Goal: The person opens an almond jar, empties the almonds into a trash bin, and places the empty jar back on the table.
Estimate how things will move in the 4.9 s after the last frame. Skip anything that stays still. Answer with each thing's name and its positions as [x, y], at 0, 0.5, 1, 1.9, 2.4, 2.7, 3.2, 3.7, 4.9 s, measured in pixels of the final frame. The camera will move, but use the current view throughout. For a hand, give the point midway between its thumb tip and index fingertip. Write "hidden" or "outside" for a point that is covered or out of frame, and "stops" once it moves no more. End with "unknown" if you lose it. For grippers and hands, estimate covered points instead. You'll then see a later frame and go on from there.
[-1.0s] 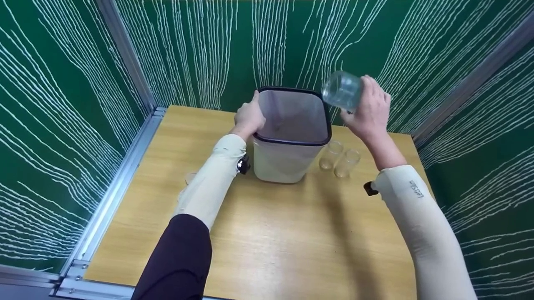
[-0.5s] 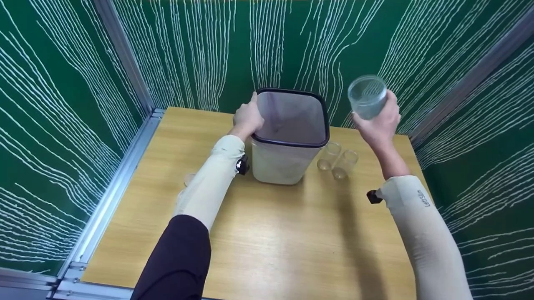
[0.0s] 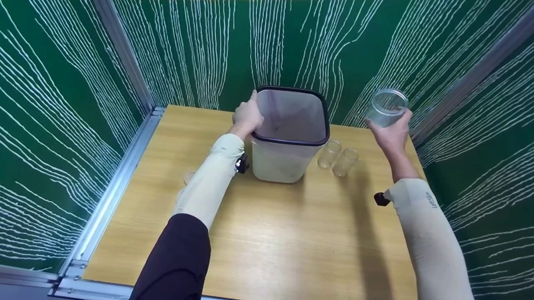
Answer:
clear plastic almond jar: [387, 108] [390, 123] [385, 138] [380, 156] [374, 163] [372, 165] [369, 171] [364, 174] hidden
right hand: [395, 110] [400, 124] [394, 139] [389, 157] [382, 164] [381, 168] [379, 174] [374, 178] unknown

